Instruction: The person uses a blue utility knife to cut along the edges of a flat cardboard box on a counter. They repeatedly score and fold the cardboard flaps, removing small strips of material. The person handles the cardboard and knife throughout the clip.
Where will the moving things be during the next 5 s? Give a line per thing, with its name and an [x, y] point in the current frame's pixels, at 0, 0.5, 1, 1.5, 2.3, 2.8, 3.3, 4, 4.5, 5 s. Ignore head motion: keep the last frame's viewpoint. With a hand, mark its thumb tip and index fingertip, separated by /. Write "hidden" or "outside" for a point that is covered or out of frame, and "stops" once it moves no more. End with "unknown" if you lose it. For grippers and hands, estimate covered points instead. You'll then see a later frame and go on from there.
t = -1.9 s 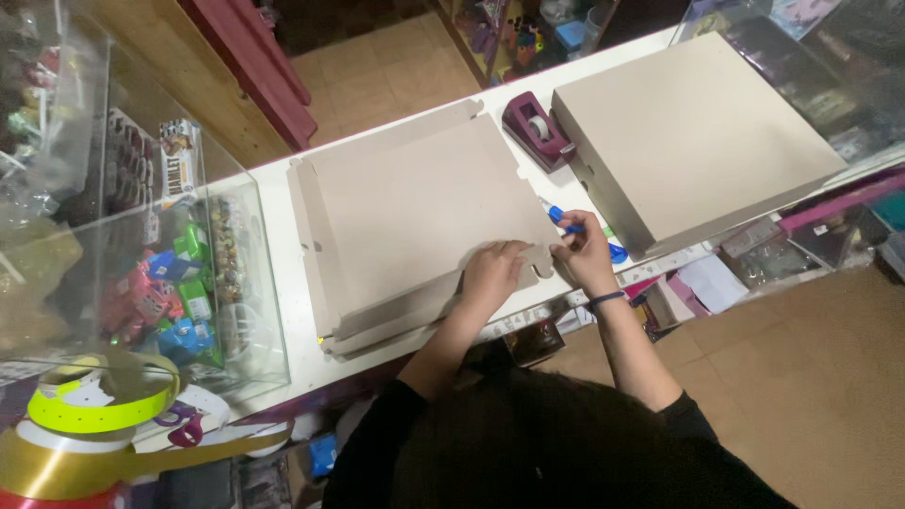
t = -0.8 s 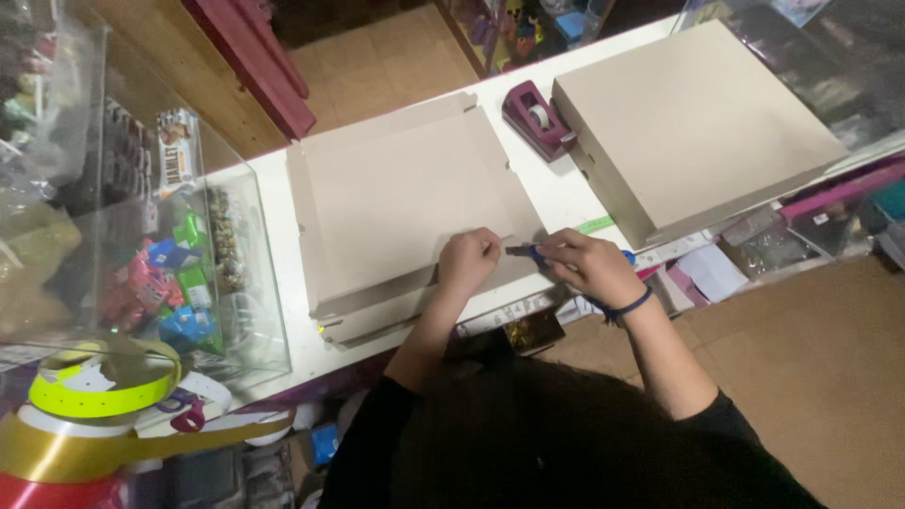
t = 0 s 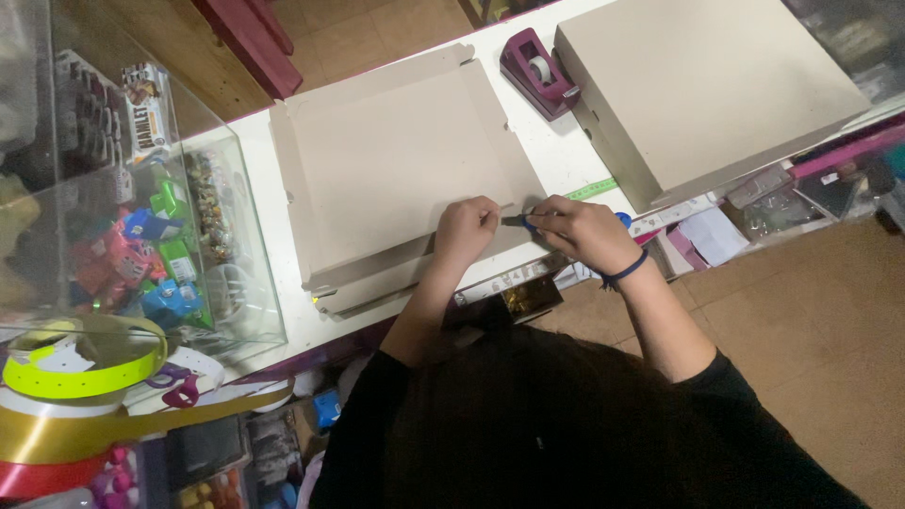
blue utility knife: [566, 221] [564, 220] [563, 225] [562, 225] [560, 218] [562, 223] [561, 243] [563, 241] [598, 207] [597, 190]
left hand: [495, 213]/[500, 212] [494, 212]/[498, 209] [493, 210]/[497, 208] [495, 211]/[497, 209] [497, 216]/[498, 213] [496, 214]/[497, 213] [497, 214]/[496, 212] [495, 216]/[497, 215] [499, 224]/[501, 217] [505, 239]/[509, 235]
right hand: [541, 232]/[535, 227] [546, 237]/[520, 228] [537, 232]/[523, 223] [537, 240]/[521, 235] [535, 233]/[516, 225] [535, 237]/[517, 229] [548, 242]/[532, 225] [536, 241]/[521, 225] [585, 209]/[565, 182] [572, 195]/[559, 176]

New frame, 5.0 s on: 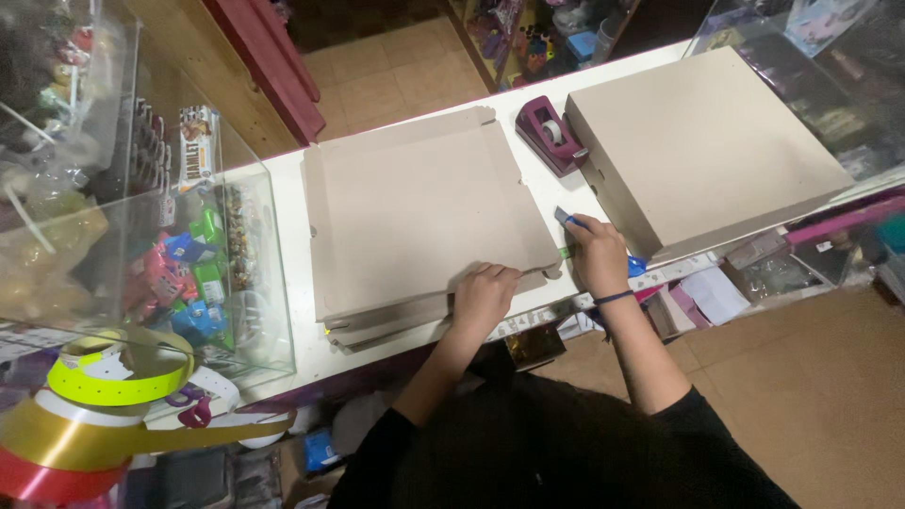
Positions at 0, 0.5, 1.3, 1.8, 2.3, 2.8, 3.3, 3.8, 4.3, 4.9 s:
blue utility knife: [601, 242] [601, 244] [606, 248] [606, 248] [606, 248] [606, 248] [606, 248] [606, 248] [605, 243] [606, 263]
foldable cardboard box tray: [421, 226] [423, 227] [445, 226] [444, 212] [437, 212] [433, 207] [434, 208] [432, 208] [441, 209] [430, 215]
left hand: [514, 282]/[517, 278] [511, 285]/[521, 281] [509, 334]/[522, 332] [367, 295]/[374, 290] [399, 301]/[391, 300] [413, 296]/[403, 283] [470, 315]/[430, 272] [413, 315]/[372, 281] [524, 272]/[517, 243] [515, 253]/[517, 253]
right hand: [578, 245]/[566, 227] [578, 238]/[570, 225] [561, 236]/[546, 215] [506, 277]/[514, 276] [474, 261]/[478, 259] [465, 260]/[465, 256] [467, 306]/[478, 251] [477, 278]/[510, 235] [586, 246]/[578, 216] [583, 252]/[568, 237]

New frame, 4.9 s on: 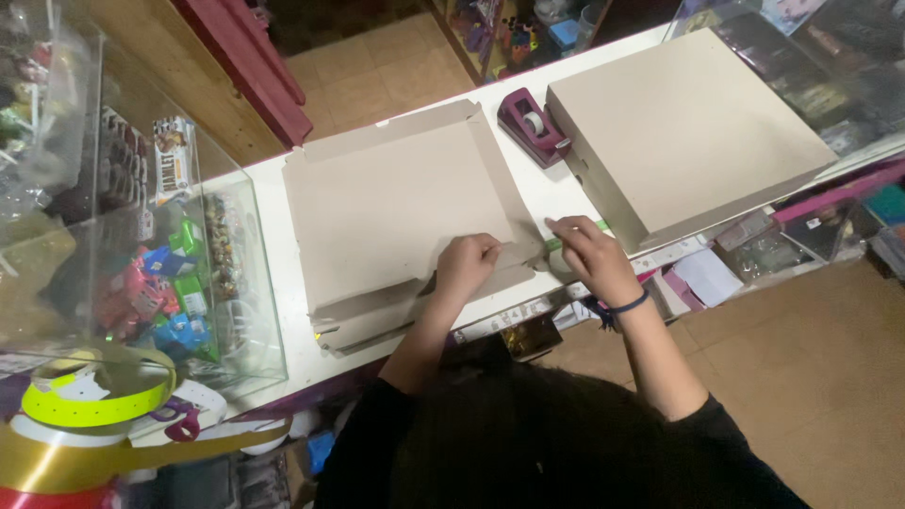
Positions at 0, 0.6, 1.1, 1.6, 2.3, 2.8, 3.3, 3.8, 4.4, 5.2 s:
blue utility knife: [588, 253] [561, 264] [557, 264] [556, 263] [552, 267] [584, 271] [551, 297] [552, 291] [554, 289] [574, 228]
right hand: [563, 244]/[548, 229] [530, 279]/[514, 269] [524, 281]/[510, 272] [521, 278]/[507, 270] [518, 282]/[504, 271] [560, 256]/[538, 238] [535, 294]/[527, 279] [536, 287]/[518, 267] [536, 286]/[516, 270] [546, 227]/[537, 210]

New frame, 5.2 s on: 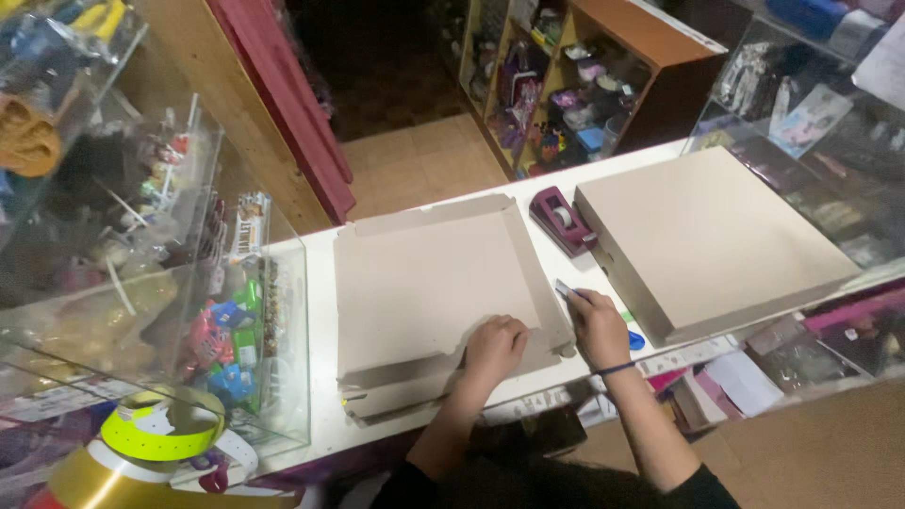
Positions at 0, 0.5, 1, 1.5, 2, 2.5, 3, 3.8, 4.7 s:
foldable cardboard box tray: [438, 297] [433, 295] [436, 292] [438, 293] [436, 293] [437, 294] [431, 292] [409, 304] [418, 307]
left hand: [525, 333]/[524, 335] [522, 331]/[520, 335] [526, 332]/[523, 333] [529, 337]/[526, 339] [529, 338]/[528, 342] [519, 359]/[530, 357] [375, 384]/[381, 386] [505, 337]/[507, 336] [508, 359]/[518, 361]
right hand: [573, 311]/[565, 294] [559, 349]/[555, 345] [546, 337]/[551, 333] [553, 334]/[567, 334] [537, 340]/[548, 341] [574, 323]/[567, 316] [579, 320]/[570, 305] [533, 334]/[534, 338] [554, 320]/[547, 310]

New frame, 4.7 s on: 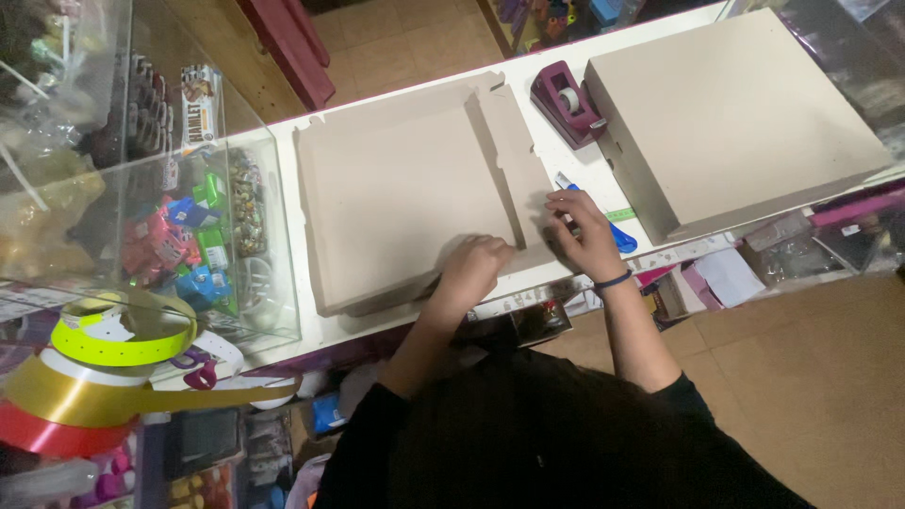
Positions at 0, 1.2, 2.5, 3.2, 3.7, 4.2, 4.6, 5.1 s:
foldable cardboard box tray: [403, 204] [396, 200] [400, 205] [394, 202] [397, 201] [444, 180] [390, 193] [391, 195]
left hand: [500, 259]/[511, 260] [497, 256]/[501, 236] [507, 249]/[514, 241] [500, 238]/[502, 237] [506, 247]/[510, 239] [465, 296]/[468, 290] [321, 289]/[327, 276] [500, 240]/[504, 235]
right hand: [552, 217]/[546, 206] [537, 226]/[526, 219] [532, 232]/[535, 233] [511, 242]/[513, 240] [534, 231]/[527, 226] [578, 214]/[559, 190] [561, 223]/[537, 206] [522, 215]/[518, 216]

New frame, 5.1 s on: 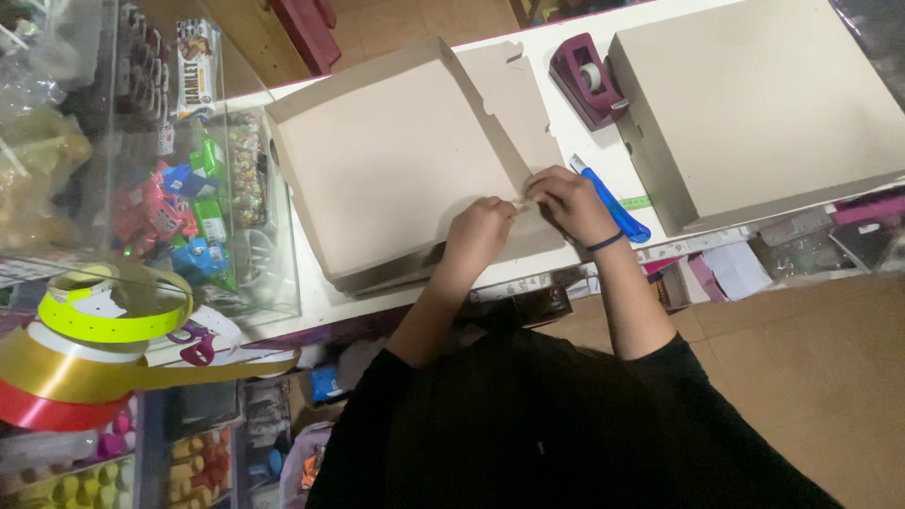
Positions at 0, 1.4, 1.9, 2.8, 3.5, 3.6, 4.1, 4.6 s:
left hand: [509, 221]/[513, 216] [490, 204]/[495, 200] [488, 203]/[495, 199] [491, 206]/[496, 199] [501, 232]/[508, 205] [502, 232]/[508, 204] [503, 230]/[504, 216] [393, 243]/[356, 203]
right hand: [534, 196]/[530, 197] [524, 202]/[527, 203] [531, 195]/[537, 200] [521, 199]/[528, 208] [514, 230]/[520, 224] [511, 230]/[517, 224] [510, 232]/[518, 225] [513, 231]/[507, 223]

